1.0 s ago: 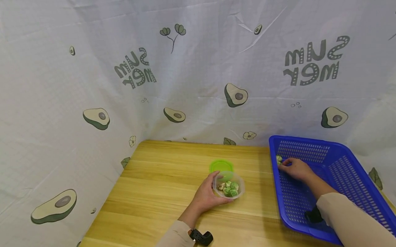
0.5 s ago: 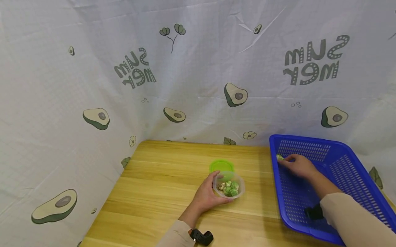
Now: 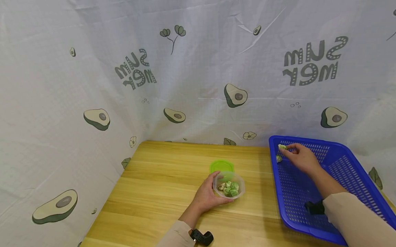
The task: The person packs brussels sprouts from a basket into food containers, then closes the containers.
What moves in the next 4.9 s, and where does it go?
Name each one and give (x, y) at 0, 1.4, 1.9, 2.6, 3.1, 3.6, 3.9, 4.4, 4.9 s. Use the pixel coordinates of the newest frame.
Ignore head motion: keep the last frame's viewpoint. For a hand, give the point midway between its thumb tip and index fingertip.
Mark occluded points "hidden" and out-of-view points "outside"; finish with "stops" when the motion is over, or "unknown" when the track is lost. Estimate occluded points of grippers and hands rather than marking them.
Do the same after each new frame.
brussels sprout: (282, 148) (244, 167) (232, 177) (228, 184) (228, 184) (228, 184) (228, 184) hidden hidden
right hand: (293, 150) (253, 170) (241, 180) (238, 180) (245, 170) (272, 145) (289, 145) (294, 160) (291, 160)

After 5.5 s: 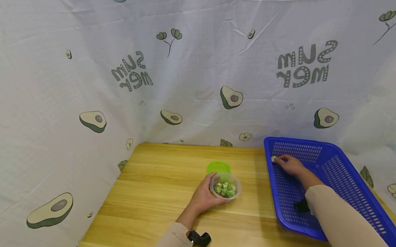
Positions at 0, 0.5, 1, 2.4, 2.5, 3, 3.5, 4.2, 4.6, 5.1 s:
brussels sprout: (274, 158) (278, 154) (276, 146) (232, 176) (231, 177) (221, 181) stops
left hand: (231, 187) (231, 187) (231, 187) (230, 186) (230, 187) (230, 186) (230, 186) (230, 186) (229, 185) (218, 174)
right hand: (288, 160) (292, 156) (288, 149) (240, 177) (238, 179) (234, 181) (238, 175) (246, 166) (235, 173) (245, 169)

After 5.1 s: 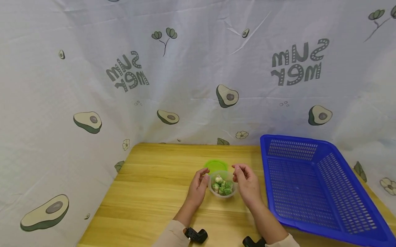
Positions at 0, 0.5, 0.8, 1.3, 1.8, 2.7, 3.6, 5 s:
green plastic lid: (216, 167) (216, 167) (216, 167) (220, 167) (222, 164) (226, 174) (224, 184) (222, 175)
left hand: (215, 172) (210, 168) (213, 169) (217, 170) (219, 164) (220, 176) (218, 183) (218, 174)
right hand: (242, 167) (256, 170) (246, 173) (240, 173) (241, 171) (247, 173) (240, 182) (238, 173)

